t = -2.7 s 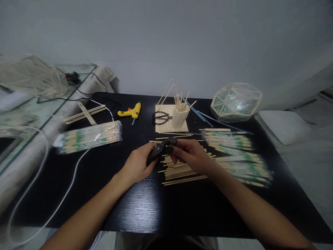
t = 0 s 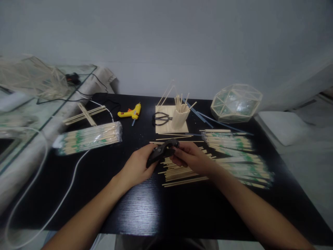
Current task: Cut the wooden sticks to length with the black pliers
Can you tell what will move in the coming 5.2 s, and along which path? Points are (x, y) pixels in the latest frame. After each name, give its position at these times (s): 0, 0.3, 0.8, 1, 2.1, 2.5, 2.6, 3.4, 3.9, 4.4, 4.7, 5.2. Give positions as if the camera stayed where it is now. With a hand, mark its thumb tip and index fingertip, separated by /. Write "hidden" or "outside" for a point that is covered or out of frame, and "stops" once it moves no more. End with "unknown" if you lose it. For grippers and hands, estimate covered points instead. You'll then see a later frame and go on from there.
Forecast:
black pliers: (161, 150) (161, 149) (162, 147) (162, 147) (161, 147) (165, 152) (165, 151) (154, 144) (144, 134) (147, 137) (147, 137) (139, 135)
wooden stick: hidden hidden hidden hidden (189, 174) (187, 176) (188, 177) (181, 181) (176, 169) (175, 175) (176, 168) (160, 151)
left hand: (156, 159)/(162, 153) (155, 159)/(158, 157) (154, 158)/(156, 156) (154, 158)/(155, 156) (152, 157)/(153, 156) (152, 159)/(156, 147) (152, 159)/(157, 146) (162, 152)/(158, 159) (154, 144)/(151, 152) (157, 147)/(153, 155) (157, 147)/(154, 153) (153, 144)/(153, 147)
right hand: (171, 149)/(173, 160) (170, 147)/(173, 158) (170, 145)/(176, 157) (170, 145)/(176, 158) (170, 144)/(171, 149) (171, 148)/(170, 147) (171, 147)/(171, 146) (159, 157)/(161, 165) (232, 107)/(238, 115) (250, 91)/(238, 103) (241, 103)/(235, 109) (160, 152)/(159, 157)

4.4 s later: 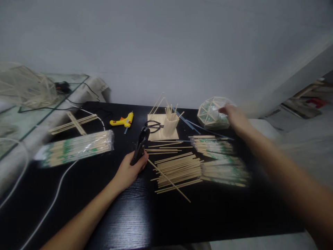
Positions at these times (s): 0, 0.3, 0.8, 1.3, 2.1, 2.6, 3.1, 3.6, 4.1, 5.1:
black pliers: (140, 144) (140, 144) (133, 143) (133, 141) (128, 138) (121, 134) (127, 137) (122, 135) (128, 141) (154, 119)
wooden stick: (168, 180) (168, 173) (153, 157) (152, 156) (164, 138) (147, 149) (150, 150) (149, 148) (149, 147) (159, 144)
short wooden stick: (164, 149) (164, 149) (164, 149) (164, 149) (164, 149) (164, 149) (164, 149) (154, 150) (149, 148) (158, 146)
left hand: (150, 154)/(146, 162) (149, 153)/(147, 160) (146, 151)/(146, 154) (148, 151)/(146, 155) (142, 146)/(144, 151) (132, 142)/(131, 146) (133, 145)/(134, 149) (132, 143)/(132, 148) (138, 147)/(139, 148) (165, 137)/(162, 134)
right hand: (227, 104)/(219, 112) (221, 113)/(217, 118) (153, 158)/(151, 163) (155, 157)/(152, 160) (174, 132)/(178, 133) (162, 154)/(161, 154) (167, 155)/(161, 155) (170, 155)/(160, 155) (159, 153)/(153, 153) (158, 150)/(156, 153)

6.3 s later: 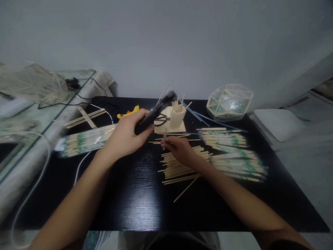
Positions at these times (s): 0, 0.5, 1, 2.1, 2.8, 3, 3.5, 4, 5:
black pliers: (155, 113) (156, 127) (154, 131) (152, 131) (153, 130) (152, 130) (131, 118) (144, 133) (153, 142)
wooden stick: (164, 138) (164, 139) (163, 141) (162, 139) (163, 138) (162, 138) (146, 116) (175, 144) (165, 142)
short wooden stick: (164, 140) (164, 141) (163, 143) (163, 142) (164, 142) (163, 142) (170, 136) (164, 148) (163, 147)
left hand: (153, 128)/(155, 122) (141, 135)/(152, 121) (139, 137)/(149, 122) (139, 137)/(145, 125) (131, 137)/(142, 127) (131, 136)/(142, 127) (131, 128)/(129, 124) (148, 139)/(146, 150) (152, 148)/(149, 150)
right hand: (162, 144)/(160, 146) (162, 144)/(161, 146) (161, 144)/(160, 146) (162, 143)/(160, 146) (162, 143)/(161, 147) (161, 143)/(161, 147) (175, 142)/(177, 146) (169, 148)/(169, 151) (164, 143)/(161, 141)

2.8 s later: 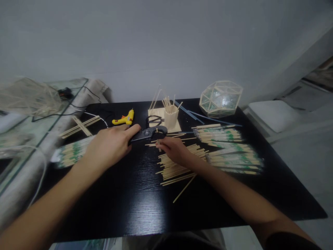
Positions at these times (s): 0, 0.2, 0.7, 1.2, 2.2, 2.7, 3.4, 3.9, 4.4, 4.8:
black pliers: (147, 133) (147, 133) (123, 123) (139, 137) (149, 145) stops
wooden stick: (158, 140) (158, 140) (139, 120) (170, 144) (160, 144) stops
short wooden stick: (159, 144) (159, 144) (165, 138) (161, 150) (158, 149) hidden hidden hidden hidden hidden
left hand: (126, 142)/(136, 131) (126, 141)/(136, 131) (124, 133)/(122, 130) (142, 142)/(142, 154) (147, 151)/(145, 153) (149, 156)/(148, 153) (149, 156)/(147, 156) (149, 154)/(145, 158) (148, 153)/(144, 157) (149, 153)/(146, 155)
right hand: (157, 145)/(157, 149) (157, 145)/(157, 149) (171, 143)/(173, 147) (166, 150)/(166, 152) (158, 145)/(155, 143) (159, 148)/(155, 149) (157, 147)/(166, 158) (156, 146)/(159, 156) (158, 148)/(154, 146) (158, 146)/(156, 143)

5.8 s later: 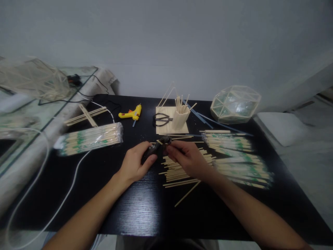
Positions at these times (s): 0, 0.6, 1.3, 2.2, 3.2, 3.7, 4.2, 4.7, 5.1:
black pliers: (156, 147) (157, 147) (160, 146) (163, 149) (145, 142) (143, 137) stops
wooden stick: (166, 147) (168, 148) (186, 171) (193, 183) (166, 179) (156, 181) (151, 183) (164, 173) (162, 146)
left hand: (155, 155)/(155, 151) (156, 155)/(157, 154) (159, 153)/(156, 162) (159, 154)/(152, 168) (161, 156)/(159, 156) (156, 149)/(156, 153) (157, 149)/(157, 154) (159, 150)/(159, 152) (153, 146)/(154, 144)
right hand: (165, 148)/(167, 158) (167, 147)/(168, 157) (166, 155)/(165, 140) (169, 157)/(162, 143) (155, 166)/(154, 143) (166, 145)/(164, 141) (235, 108)/(236, 107) (175, 146)/(174, 144) (158, 149)/(157, 152)

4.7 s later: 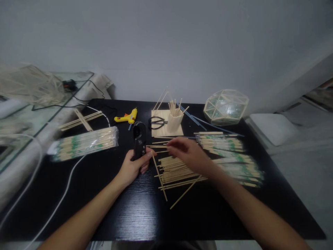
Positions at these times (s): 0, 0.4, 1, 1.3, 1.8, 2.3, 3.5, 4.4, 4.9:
black pliers: (139, 141) (138, 141) (152, 146) (152, 146) (152, 146) (142, 139) (145, 140) (145, 141) (137, 140)
wooden stick: (159, 176) (156, 148) (165, 144) (165, 143) (165, 142) (166, 141) (162, 151) (164, 155) (164, 155)
left hand: (153, 152)/(154, 155) (148, 149)/(149, 147) (149, 153)/(148, 145) (148, 154)/(148, 146) (147, 154)/(147, 150) (148, 146)/(147, 151) (145, 149)/(144, 149) (142, 151)/(143, 149) (147, 150)/(145, 150)
right hand: (169, 148)/(169, 147) (153, 151)/(152, 155) (160, 146)/(156, 145) (160, 146)/(162, 154) (161, 146)/(164, 155) (164, 140)/(160, 134) (176, 147)/(174, 149) unknown

